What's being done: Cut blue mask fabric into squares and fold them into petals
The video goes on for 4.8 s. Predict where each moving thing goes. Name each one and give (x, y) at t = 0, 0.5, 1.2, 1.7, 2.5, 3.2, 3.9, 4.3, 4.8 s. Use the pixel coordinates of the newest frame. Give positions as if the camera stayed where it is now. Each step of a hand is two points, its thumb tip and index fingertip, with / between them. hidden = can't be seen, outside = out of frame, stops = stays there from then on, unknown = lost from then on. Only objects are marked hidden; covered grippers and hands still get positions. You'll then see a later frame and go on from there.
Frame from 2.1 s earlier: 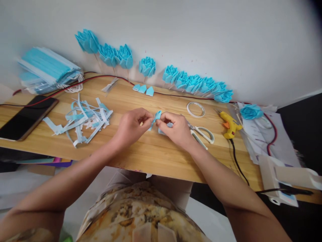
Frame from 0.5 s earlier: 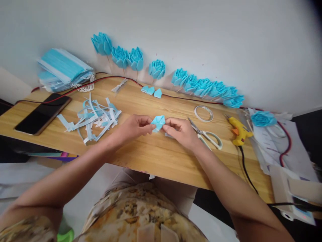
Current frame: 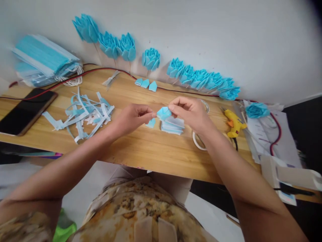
folded blue fabric petal: (164, 114) (169, 120) (163, 126) (163, 125) (162, 124) (162, 124) (166, 112) (165, 117) (165, 118)
folded blue fabric petal: (151, 123) (150, 122) (150, 122) (155, 118) (157, 120) (157, 119) (162, 109) (160, 112) (162, 113)
left hand: (155, 115)/(148, 123) (149, 116)/(147, 118) (151, 116)/(149, 119) (158, 114)/(155, 114) (160, 116)/(161, 115) (163, 120)/(164, 110) (166, 113)/(162, 116) (163, 118)/(156, 121) (162, 117)/(155, 122)
right hand: (168, 106)/(170, 110) (172, 114)/(172, 117) (165, 119)/(165, 122) (165, 118)/(164, 120) (164, 117)/(164, 119) (163, 117)/(164, 120) (169, 111)/(170, 101) (167, 113)/(165, 104) (166, 114)/(165, 102)

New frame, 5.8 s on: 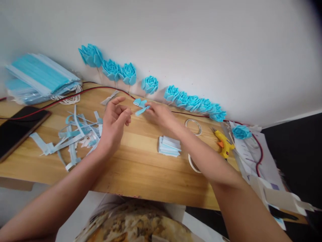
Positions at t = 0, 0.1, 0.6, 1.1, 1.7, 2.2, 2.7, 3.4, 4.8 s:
folded blue fabric petal: (142, 110) (147, 105) (148, 107) (149, 108) (154, 125) (156, 120) (163, 117) (154, 132) (154, 140)
folded blue fabric petal: (140, 112) (145, 105) (146, 106) (148, 110) (153, 126) (154, 122) (162, 118) (152, 131) (151, 140)
blue fabric petal with white tape: (143, 104) (143, 104) (143, 104) (144, 104) (148, 118) (147, 118) (144, 123) (144, 142) (144, 142)
pointed blue fabric petal: hidden hidden hidden (151, 103) (149, 110) stops
left hand: (132, 110)/(127, 100) (131, 110)/(126, 99) (130, 110)/(127, 100) (132, 111)/(131, 104) (147, 122)/(145, 121) (148, 123)/(145, 125) (141, 124)/(137, 128) (151, 134)/(145, 136) (151, 132)/(147, 135)
right hand: (146, 111)/(143, 106) (154, 106)/(151, 102) (156, 107)/(152, 103) (156, 106)/(154, 107) (159, 124)/(160, 126) (153, 126)/(153, 114) (165, 125)/(162, 116) (158, 135)/(152, 127) (156, 131)/(157, 136)

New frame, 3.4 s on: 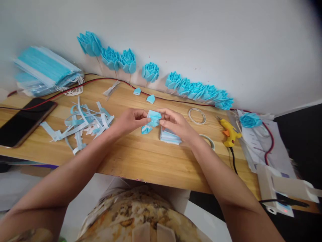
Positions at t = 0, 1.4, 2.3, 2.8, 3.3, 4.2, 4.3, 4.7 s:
folded blue fabric petal: (154, 119) (155, 126) (156, 122) (156, 112) (154, 112) (149, 114) stops
folded blue fabric petal: (153, 118) (153, 126) (155, 120) (153, 109) (152, 110) (145, 114) hidden hidden
left hand: (152, 120)/(146, 124) (152, 118)/(148, 122) (151, 121)/(147, 123) (150, 112)/(145, 121) (152, 117)/(144, 121) (137, 100)/(141, 107) (137, 101)/(141, 107) (138, 103)/(141, 108)
right hand: (159, 121)/(153, 114) (157, 117)/(158, 124) (158, 120)/(161, 124) (157, 120)/(160, 125) (163, 114)/(159, 114) (149, 108)/(144, 110) (147, 117)/(143, 120) (147, 131)/(143, 133)

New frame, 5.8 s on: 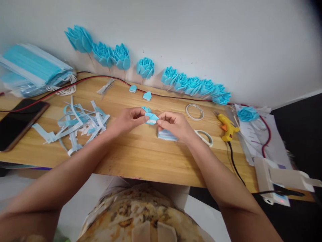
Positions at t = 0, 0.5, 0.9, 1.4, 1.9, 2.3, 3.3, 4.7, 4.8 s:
blue fabric petal with white tape: (151, 119) (155, 112) (154, 113) (155, 114) (154, 114) stops
left hand: (151, 118)/(146, 122) (153, 120)/(151, 122) (151, 120)/(151, 123) (148, 122)/(151, 124) (149, 121)/(151, 124) (151, 114)/(149, 113) (151, 116)/(145, 120) (149, 116)/(149, 118) (147, 111)/(147, 109)

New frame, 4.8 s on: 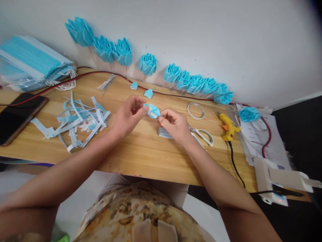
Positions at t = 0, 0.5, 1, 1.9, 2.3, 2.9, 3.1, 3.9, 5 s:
left hand: (149, 108)/(148, 106) (155, 117)/(149, 120) (153, 119)/(152, 120) (153, 119)/(149, 122) (155, 117)/(148, 120) (149, 109)/(146, 110) (151, 116)/(153, 117) (149, 118)/(151, 122) (86, 102)/(74, 108)

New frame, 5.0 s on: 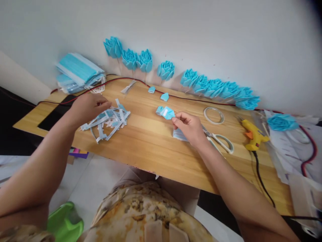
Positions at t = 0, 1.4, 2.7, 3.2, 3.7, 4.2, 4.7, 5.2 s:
left hand: (113, 102)/(104, 107) (173, 115)/(167, 118) (168, 118)/(170, 118) (168, 118)/(170, 119) (171, 116)/(166, 120) (171, 117)/(165, 120) (172, 113)/(166, 109) (169, 112)/(166, 115)

